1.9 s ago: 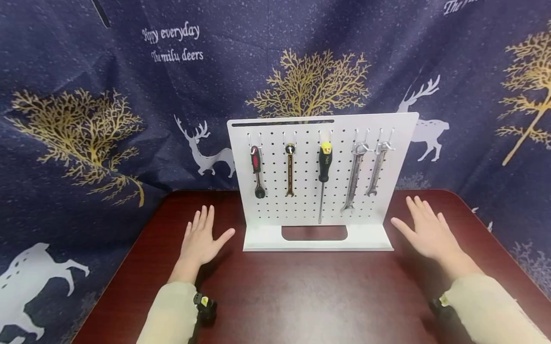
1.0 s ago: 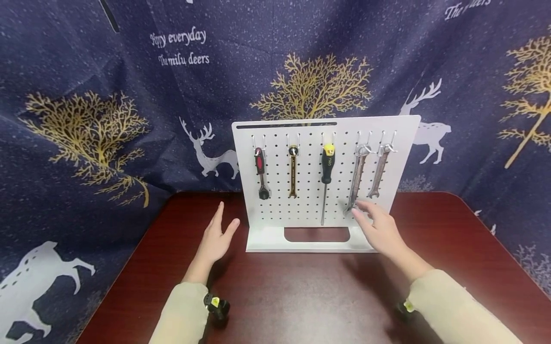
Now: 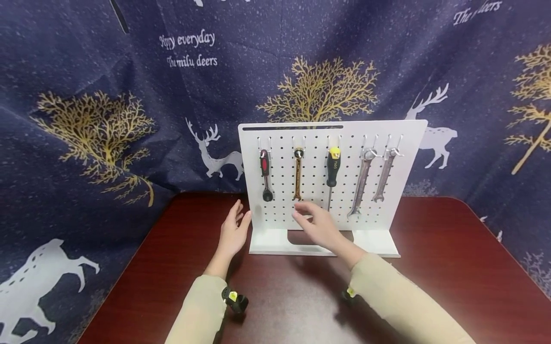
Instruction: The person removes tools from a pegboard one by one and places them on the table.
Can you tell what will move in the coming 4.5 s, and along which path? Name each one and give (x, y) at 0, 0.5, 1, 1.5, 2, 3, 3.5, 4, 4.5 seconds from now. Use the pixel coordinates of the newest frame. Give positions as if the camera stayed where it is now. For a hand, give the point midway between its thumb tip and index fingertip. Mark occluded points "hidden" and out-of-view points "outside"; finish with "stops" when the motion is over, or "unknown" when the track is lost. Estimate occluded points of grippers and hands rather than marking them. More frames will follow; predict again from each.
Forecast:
ratchet wrench with red and black handle: (266, 175) (266, 175) (262, 175) (265, 178) (267, 181) (267, 183) (267, 183) (281, 196) (320, 211)
right hand: (293, 209) (276, 196) (265, 195) (264, 200) (265, 202) (269, 206) (267, 208) (280, 222) (317, 232)

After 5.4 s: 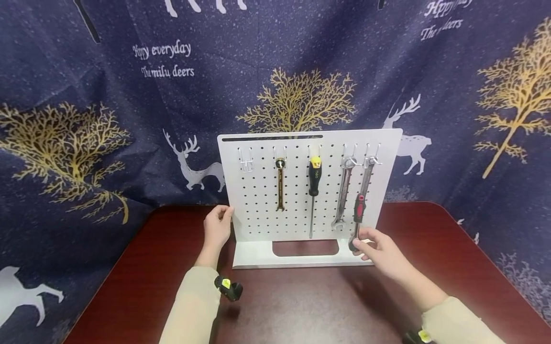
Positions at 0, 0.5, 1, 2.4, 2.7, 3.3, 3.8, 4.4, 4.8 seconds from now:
ratchet wrench with red and black handle: (358, 224) (384, 220) (394, 223) (388, 241) stops
right hand: (354, 241) (380, 238) (392, 242) (396, 255) (395, 256) (396, 250) (378, 234) (342, 224) (311, 214)

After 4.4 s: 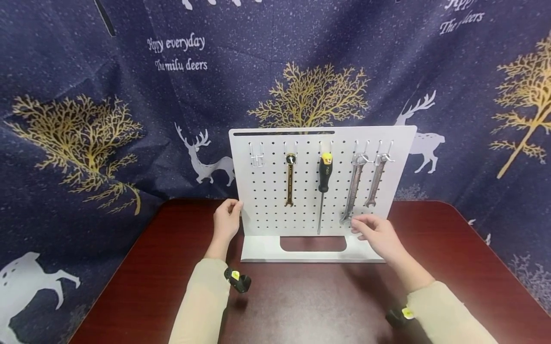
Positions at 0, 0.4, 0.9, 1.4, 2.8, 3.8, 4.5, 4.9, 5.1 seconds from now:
gold combination wrench: (290, 181) (290, 181) (290, 181) (288, 180) (292, 192) (295, 198) (305, 201) (319, 204) (327, 210)
right hand: (351, 222) (320, 211) (299, 197) (286, 191) (288, 211) (291, 217) (301, 220) (315, 225) (324, 229)

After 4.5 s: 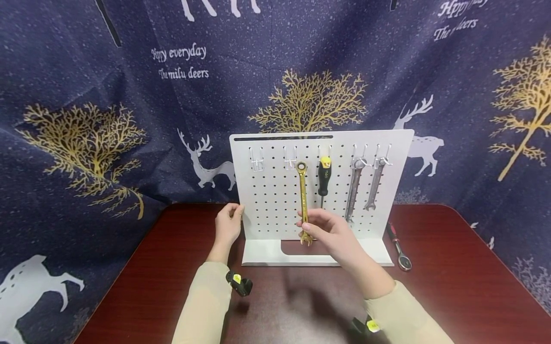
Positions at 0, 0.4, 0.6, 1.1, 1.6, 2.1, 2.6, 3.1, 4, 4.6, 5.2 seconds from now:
gold combination wrench: (304, 204) (318, 207) (327, 212) (341, 220) (358, 219) (382, 217) (400, 216) (421, 221) (426, 236) (419, 239) (413, 242)
right hand: (300, 222) (314, 227) (323, 232) (338, 237) (352, 237) (374, 233) (395, 232) (415, 235) (424, 247) (418, 251) (417, 255)

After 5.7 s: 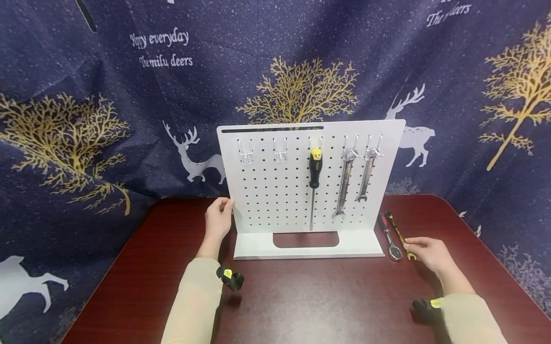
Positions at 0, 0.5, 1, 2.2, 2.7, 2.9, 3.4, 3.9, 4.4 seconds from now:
right hand: (406, 245) (406, 246) (407, 246) (411, 237) (402, 224) (394, 221) (380, 213) (357, 206) (327, 203)

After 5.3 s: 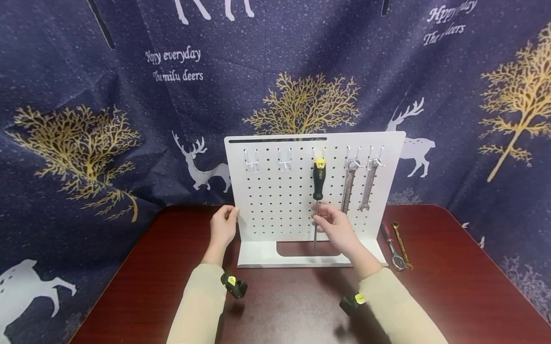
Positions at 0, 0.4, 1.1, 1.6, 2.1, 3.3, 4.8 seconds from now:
black and yellow screwdriver: (318, 200) (317, 202) (320, 208) (326, 210) (337, 216) (355, 229) (372, 235)
right hand: (312, 213) (312, 222) (315, 236) (320, 237) (330, 241) (348, 252) (364, 258)

